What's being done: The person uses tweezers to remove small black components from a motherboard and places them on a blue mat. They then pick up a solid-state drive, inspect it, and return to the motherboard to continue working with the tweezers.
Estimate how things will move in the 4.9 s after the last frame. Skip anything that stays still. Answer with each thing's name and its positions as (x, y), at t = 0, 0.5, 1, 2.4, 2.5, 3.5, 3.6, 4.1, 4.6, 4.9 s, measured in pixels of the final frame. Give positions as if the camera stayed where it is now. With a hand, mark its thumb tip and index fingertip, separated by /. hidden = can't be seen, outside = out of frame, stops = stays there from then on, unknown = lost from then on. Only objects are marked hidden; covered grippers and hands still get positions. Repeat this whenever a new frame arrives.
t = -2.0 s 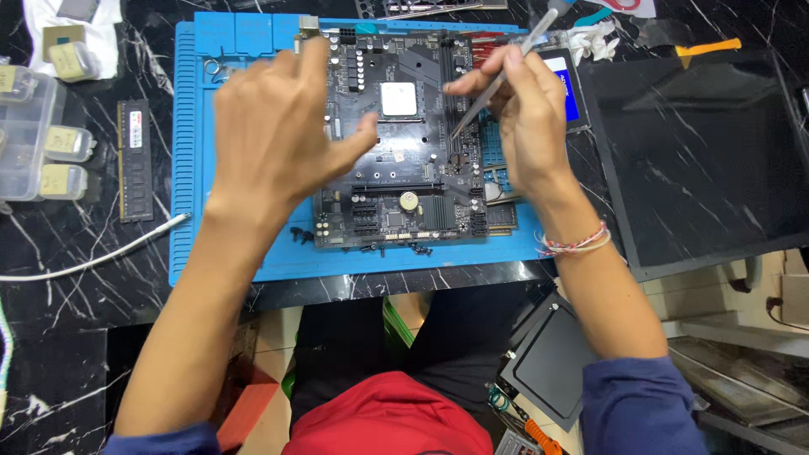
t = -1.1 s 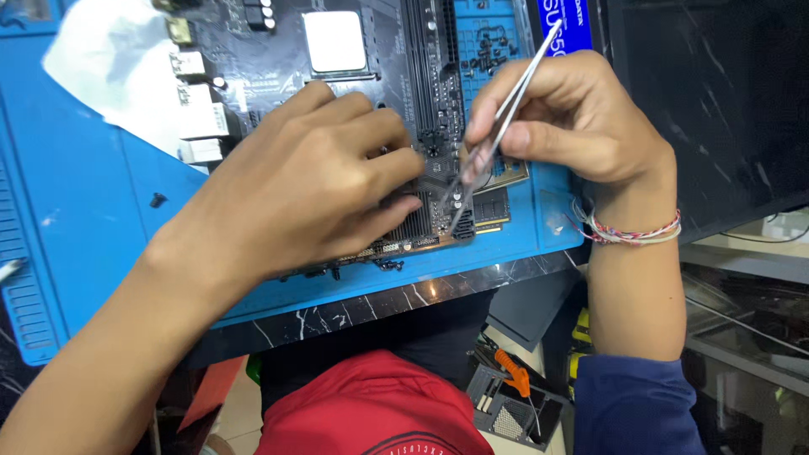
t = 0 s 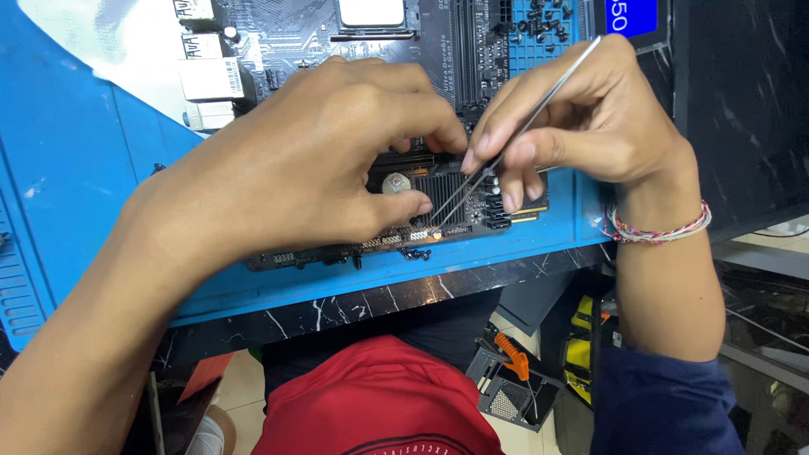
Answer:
metal tweezers: (516, 133) (518, 144) (513, 145) (509, 144) (506, 141) (505, 147) (506, 147) (507, 134) outside (797, 41)
left hand: (421, 211)/(455, 163) (434, 164)/(448, 155) (435, 165)/(447, 154) (432, 167)/(444, 156) (431, 166)/(443, 158) (431, 169)/(446, 158) (431, 169)/(446, 158) (437, 168)/(448, 160) (479, 171)/(496, 147) (484, 166)/(490, 157)
right hand: (502, 159)/(485, 156) (497, 177)/(491, 177) (492, 175)/(486, 178) (494, 172)/(484, 174) (495, 169)/(484, 170) (491, 172)/(481, 174) (491, 173)/(480, 175) (499, 160)/(476, 159) outside/(784, 32) (789, 44)/(752, 23)

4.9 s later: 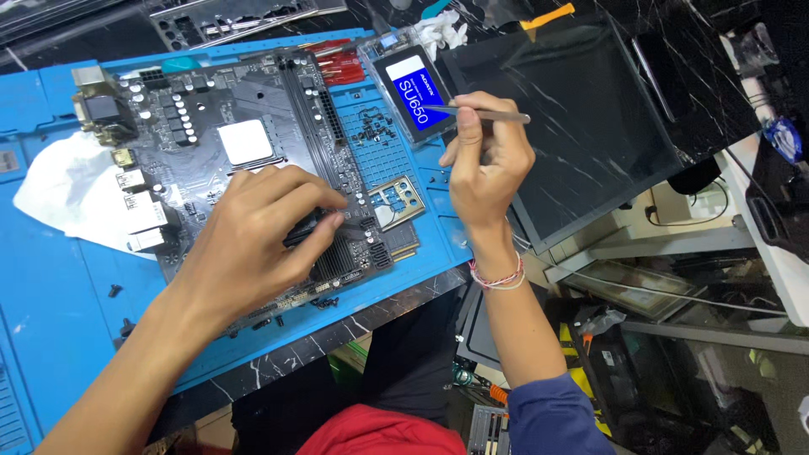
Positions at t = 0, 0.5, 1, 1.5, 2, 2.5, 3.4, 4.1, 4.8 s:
metal tweezers: (478, 114) (349, 171) (344, 212) (335, 210) stops
left hand: (338, 225)/(340, 218) (314, 209)/(317, 209) (306, 223)/(315, 219) stops
right hand: (470, 117)/(457, 110) (338, 187)/(333, 198) (342, 242)/(330, 241) (331, 232)/(322, 234) (332, 234)/(322, 236) stops

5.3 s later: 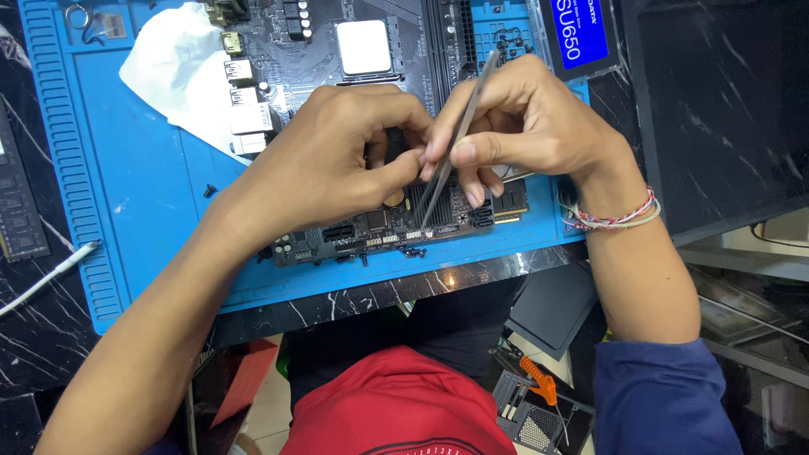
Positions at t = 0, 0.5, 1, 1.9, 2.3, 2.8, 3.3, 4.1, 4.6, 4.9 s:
metal tweezers: (458, 136) (524, 92) (567, 44) (539, 32) (536, 26) (533, 26) (541, 22) (548, 20) (551, 28) (552, 33)
ADATA solid-state drive in clear enclosure: (576, 30) (576, 30) outside (579, 4) (583, 5) (587, 6) outside outside outside outside
left hand: (423, 161)/(430, 166) (473, 183)/(461, 173) (492, 108)/(483, 108) (501, 98)/(483, 103) (497, 100)/(481, 103) (495, 98)/(482, 103) (500, 95)/(487, 104) (503, 95)/(491, 102) (502, 104)/(493, 108) (502, 109)/(493, 109)
right hand: (453, 161)/(433, 161) (499, 132)/(483, 118) (603, 47)/outside (548, 68)/(591, 14) (547, 70)/(604, 9) (555, 63)/(610, 1) (622, 22)/outside outside outside outside

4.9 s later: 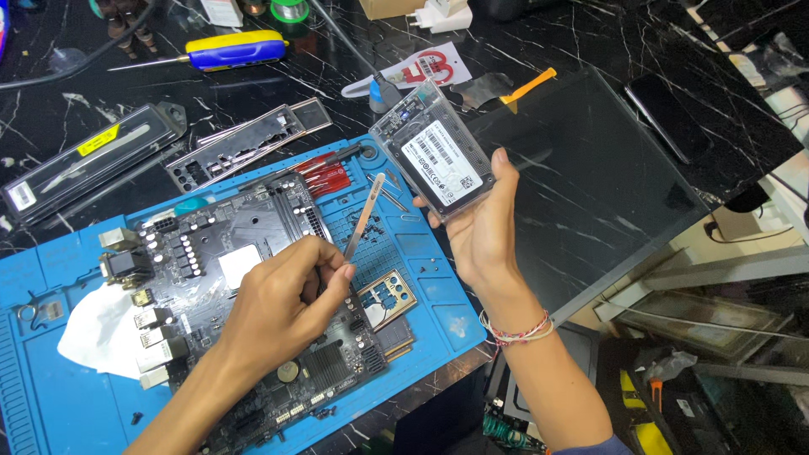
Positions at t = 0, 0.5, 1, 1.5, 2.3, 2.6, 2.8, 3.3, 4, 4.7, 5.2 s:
ADATA solid-state drive in clear enclosure: (432, 152) (436, 155) (441, 158) (442, 162) (439, 167) stops
left hand: (345, 280)/(341, 281) (345, 274)/(334, 286) (358, 270)/(350, 276) (366, 267)/(356, 270) (358, 263)/(349, 268) stops

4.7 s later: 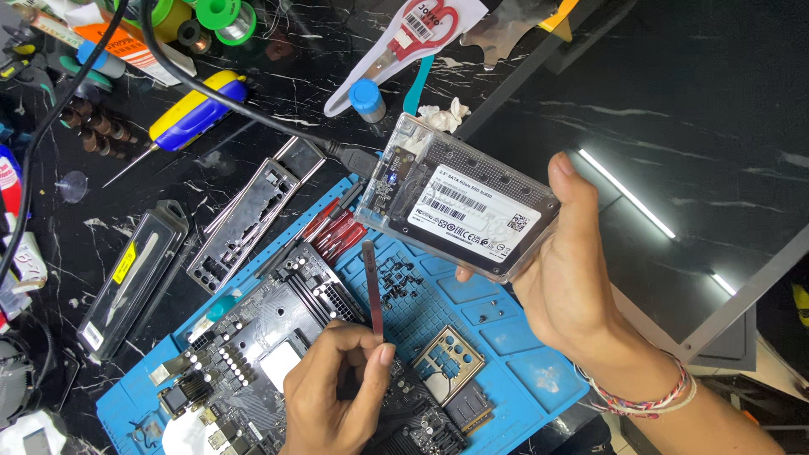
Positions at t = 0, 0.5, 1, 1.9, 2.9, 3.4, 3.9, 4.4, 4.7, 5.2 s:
metal tweezers: (374, 293) (376, 289) (376, 288) (375, 289) (365, 303) (305, 328) (328, 336) (329, 382) (289, 428) (327, 409)
ADATA solid-state drive in clear enclosure: (459, 198) (459, 197) (459, 195) (458, 195) (411, 202) (410, 215) (408, 224) (394, 253) (393, 260) (393, 260)
left hand: (388, 355)/(380, 355) (386, 355)/(380, 358) (386, 355)/(379, 359) (386, 355)/(380, 363) (378, 383)/(369, 391) (327, 398)/(327, 389) (339, 399)/(341, 389) (327, 442)/(335, 427) outside/(323, 450) outside
right hand: (560, 164)/(449, 190) (561, 165)/(456, 197) (558, 164)/(457, 195) (557, 164)/(455, 197) (465, 228)/(425, 231) (410, 290)/(425, 233) (409, 296)/(418, 239) (382, 319)/(385, 279) outside (328, 439)/(323, 419)

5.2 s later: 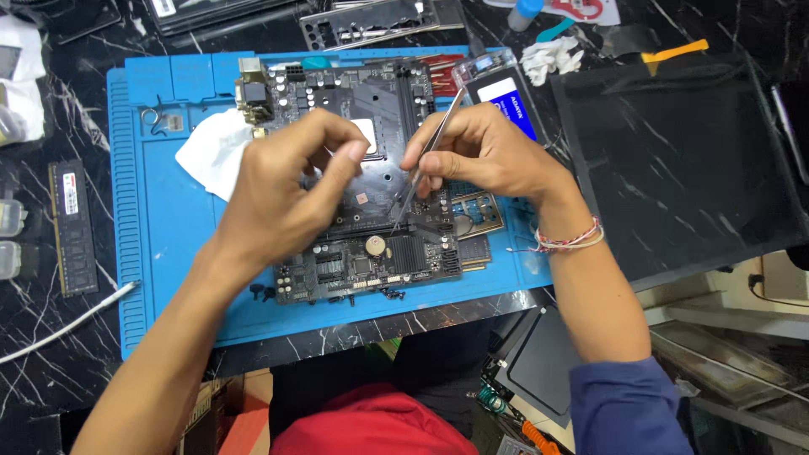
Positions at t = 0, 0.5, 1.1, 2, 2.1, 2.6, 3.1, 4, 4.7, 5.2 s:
metal tweezers: (427, 154) (408, 169) (410, 185) (407, 194) (408, 191) (402, 171) (405, 188) (402, 162) (418, 148) (418, 147)
left hand: (361, 154)/(360, 158) (363, 171)/(352, 175) (375, 186)/(347, 203) (352, 167)/(328, 181) (346, 161)/(324, 172) (350, 164)/(321, 185) (355, 168)/(328, 187) (341, 155)/(305, 179) (337, 157)/(308, 185) (337, 157)/(312, 186)
right hand: (419, 173)/(403, 170) (402, 187)/(389, 181) (405, 211)/(400, 203) (397, 221)/(393, 213) (398, 218)/(392, 209) (393, 182)/(389, 184) (387, 212)/(386, 212) (395, 159)/(395, 166) (406, 151)/(408, 173) (405, 150)/(407, 180)

